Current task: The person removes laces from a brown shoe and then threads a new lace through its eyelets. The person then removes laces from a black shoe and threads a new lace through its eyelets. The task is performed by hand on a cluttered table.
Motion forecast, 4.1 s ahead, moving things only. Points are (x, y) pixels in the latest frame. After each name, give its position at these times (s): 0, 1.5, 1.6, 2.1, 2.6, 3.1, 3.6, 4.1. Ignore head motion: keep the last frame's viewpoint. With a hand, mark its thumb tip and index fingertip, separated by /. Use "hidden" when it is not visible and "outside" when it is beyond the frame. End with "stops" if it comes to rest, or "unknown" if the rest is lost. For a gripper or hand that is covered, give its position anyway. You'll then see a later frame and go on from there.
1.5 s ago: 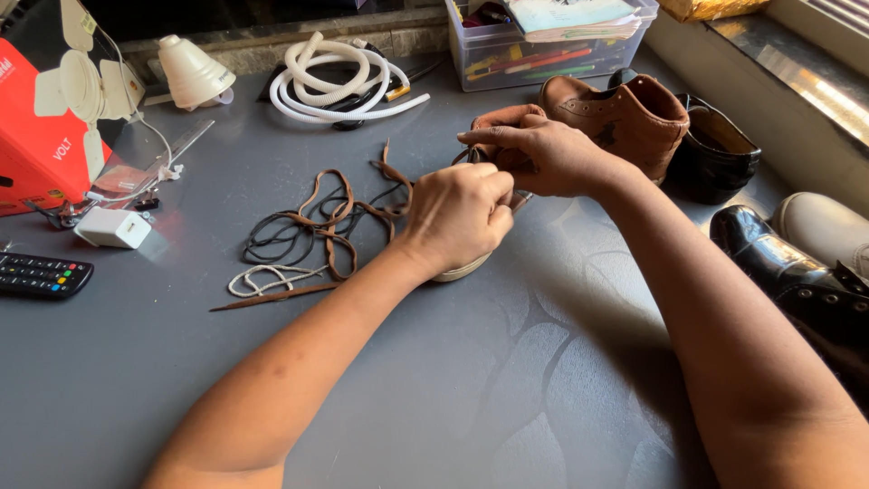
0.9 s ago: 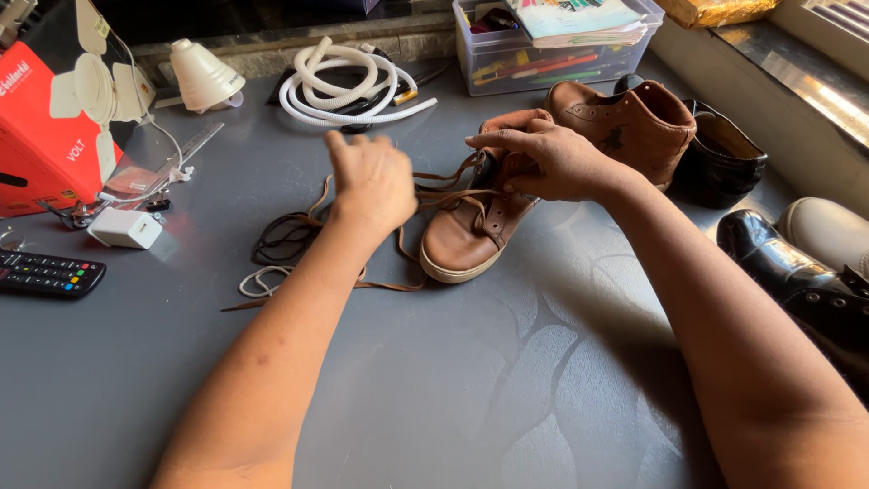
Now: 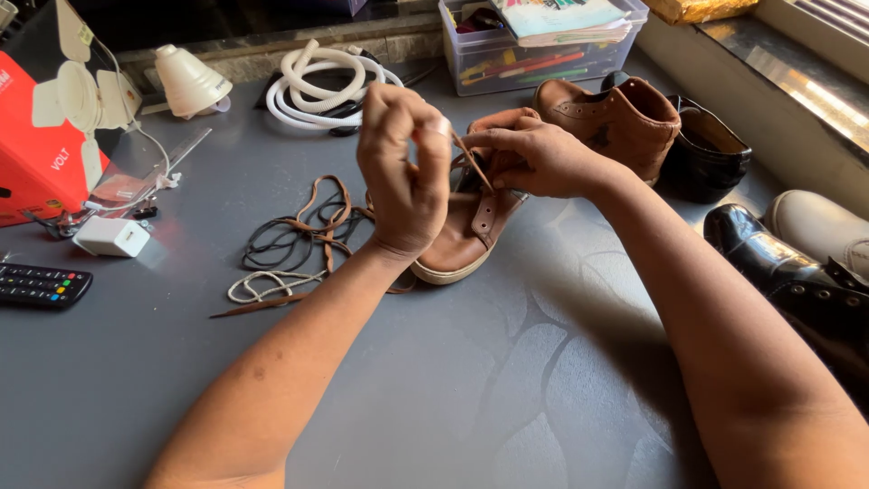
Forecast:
brown leather high-top shoe: (475, 211) (476, 176) (483, 216) (475, 207) stops
flat brown shoelace: (468, 159) (401, 188) (383, 183) (439, 232) (434, 188) (419, 195) (429, 210) (434, 191)
left hand: (437, 122)/(439, 138) (551, 217)/(557, 229) (498, 176)/(493, 199) (451, 166)/(461, 141) (425, 126)/(426, 151) (339, 85)/(344, 119) (416, 168)/(404, 136) (410, 153)/(420, 159)
right hand: (502, 185)/(466, 140) (495, 181)/(454, 137) (499, 189)/(460, 132) (496, 177)/(475, 117) (484, 180)/(494, 150) (494, 192)/(489, 149) stops

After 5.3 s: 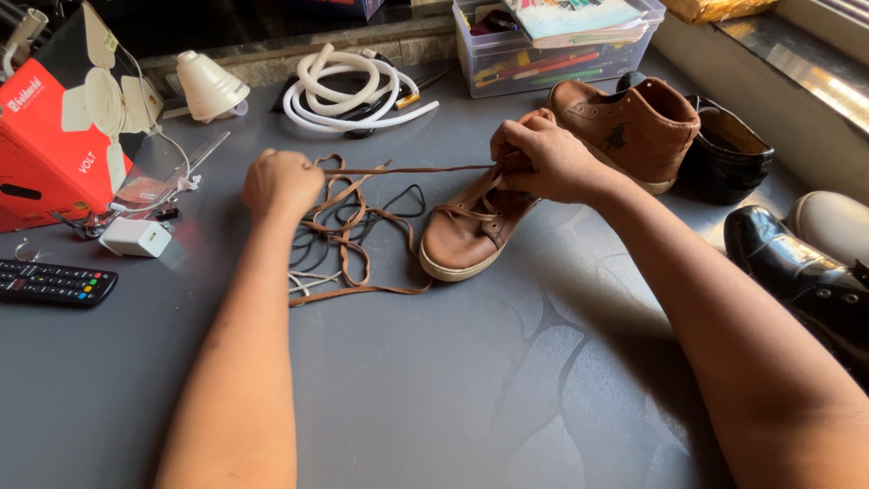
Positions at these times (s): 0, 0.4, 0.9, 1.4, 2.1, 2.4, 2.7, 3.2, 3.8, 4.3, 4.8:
brown leather high-top shoe: (486, 212) (487, 216) (486, 214) (488, 214) (490, 202) (514, 165) (548, 128) (585, 127) (641, 152) stops
flat brown shoelace: (373, 171) (340, 190) (349, 183) (339, 191) (350, 163) (302, 193) stops
glossy black dress shoe: (726, 153) (726, 153) (726, 153) (726, 153) (726, 153) (726, 153) (726, 153) (726, 153) (726, 153) (754, 127) (673, 20)
left hand: (308, 167)/(309, 166) (478, 174)/(480, 153) (419, 153)/(422, 156) (485, 179)/(478, 174) (334, 165)/(318, 151) (412, 189)/(409, 189) (426, 192)/(416, 188) (426, 197)/(416, 188) (428, 197)/(419, 189) (400, 188)/(410, 187) (385, 202)/(406, 199)
right hand: (504, 187)/(499, 154) (507, 187)/(495, 148) (504, 185)/(496, 156) (499, 190)/(497, 155) (533, 193)/(497, 126) (553, 153)/(539, 114) (572, 125)/(575, 93) (611, 123)/(618, 103) (785, 101)/(803, 56) (763, 148)/(772, 132) (707, 48)/(701, 8)

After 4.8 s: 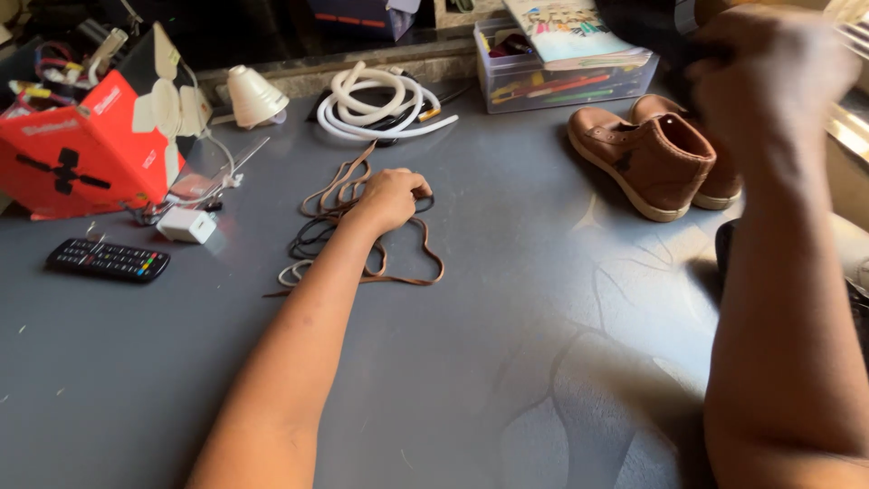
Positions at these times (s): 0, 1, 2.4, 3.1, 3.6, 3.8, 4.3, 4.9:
glossy black dress shoe: (665, 38) (492, 186) (503, 179) stops
thin black shoelace: (426, 204) (389, 204) (421, 226) (420, 231) (439, 223) (440, 216) (437, 222) (417, 225)
left hand: (409, 194)/(428, 193) (398, 192)/(390, 194) (427, 189)/(429, 180) (397, 170)/(403, 195) (435, 219)/(434, 216) (426, 200)/(415, 216) (400, 170)/(407, 189) (388, 181)/(395, 179)
right hand: (705, 64)/(699, 29) (497, 157)/(501, 150) (441, 207)/(454, 219) (445, 227)/(456, 225) (451, 214)/(460, 213) (454, 217)/(467, 216) (458, 223)/(464, 215) (442, 224)/(456, 198)

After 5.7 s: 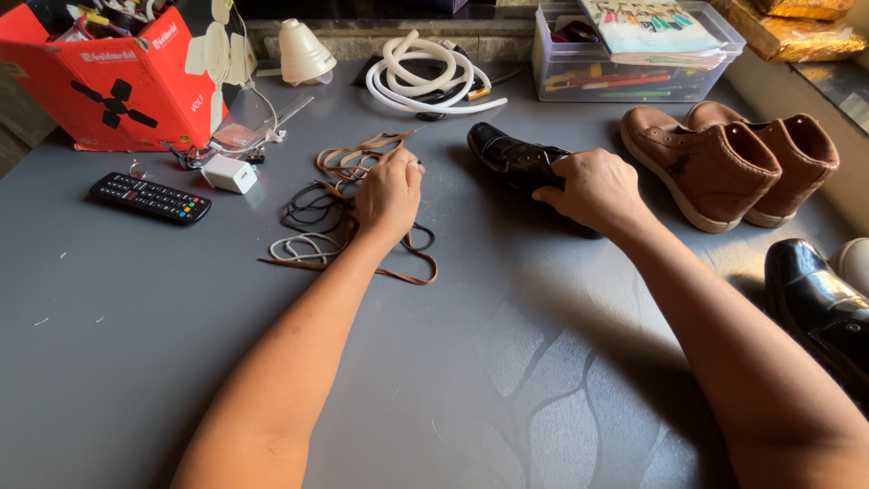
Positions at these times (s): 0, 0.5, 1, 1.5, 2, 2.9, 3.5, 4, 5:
glossy black dress shoe: (532, 170) (535, 206) (539, 205) (539, 213) (519, 204) (519, 193) (520, 198) stops
thin black shoelace: (421, 236) (395, 214) (402, 207) (470, 204) (451, 232) (452, 230) (457, 223) (505, 156) (504, 158)
left hand: (413, 162)/(414, 170) (500, 219)/(504, 218) (493, 222)/(496, 225) (475, 177)/(483, 189) (492, 149)/(493, 140) (501, 150)/(498, 153) (505, 155)/(503, 152) (508, 160)/(508, 155) (495, 161)/(489, 162)
right hand: (533, 199)/(556, 182) (551, 191)/(561, 193) (544, 156)/(545, 153) (531, 144)/(535, 162) (520, 143)/(523, 159) (516, 153)/(511, 133) (518, 153)/(518, 142) (512, 153)/(522, 147) (523, 152)/(531, 139)

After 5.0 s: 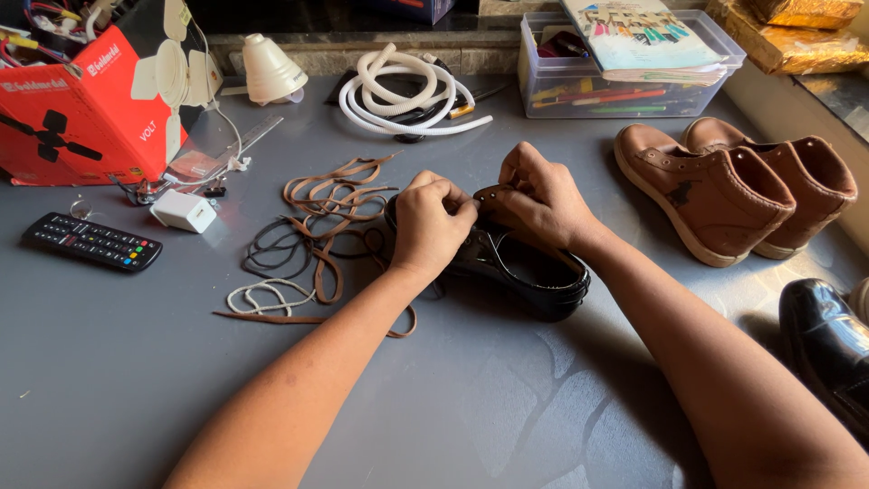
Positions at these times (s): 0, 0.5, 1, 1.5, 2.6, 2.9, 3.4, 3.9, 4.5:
thin black shoelace: (481, 201) (480, 200) (515, 217) (506, 214) (478, 200) (470, 206) (477, 150) (426, 196) (445, 213)
left hand: (471, 204)/(464, 205) (472, 203)/(465, 206) (474, 199)/(469, 202) (486, 199)/(476, 200) (382, 134)/(397, 138) (376, 123)/(401, 108) (483, 185)/(483, 140) (359, 140)/(332, 121) (432, 227)/(420, 209)
right hand: (502, 194)/(510, 180) (499, 193)/(509, 180) (489, 196)/(483, 195) (489, 202)/(489, 200) (651, 118)/(643, 117) (591, 109)/(591, 111) (501, 154)/(498, 153) (474, 199)/(507, 167) (526, 212)/(514, 205)

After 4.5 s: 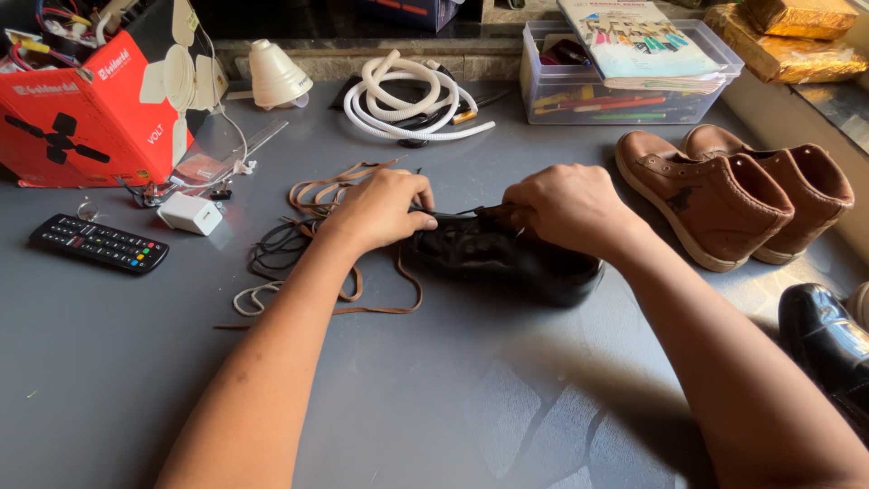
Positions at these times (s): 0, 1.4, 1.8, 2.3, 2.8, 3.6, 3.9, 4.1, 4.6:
glossy black dress shoe: (505, 253) (504, 233) (504, 233) (504, 233) (503, 236) (504, 232) (504, 228) (501, 221) (501, 212)
thin black shoelace: (448, 215) (395, 207) (476, 180) (478, 184) (488, 198) (454, 201) (411, 187) stops
left hand: (436, 228)/(424, 211) (347, 97)/(368, 97) (462, 175)/(462, 161) (463, 177)/(467, 161) (492, 211)/(484, 191) (486, 216)/(484, 210) (489, 222)/(490, 217) (493, 219)/(493, 212) (496, 216)/(493, 212)
right hand: (528, 215)/(516, 208) (511, 168)/(520, 153) (506, 160)/(491, 158) (497, 193)/(486, 168) (506, 204)/(516, 194) (540, 239)/(528, 202) (543, 238)/(534, 218) (538, 224)/(543, 206) (525, 218)/(518, 196)

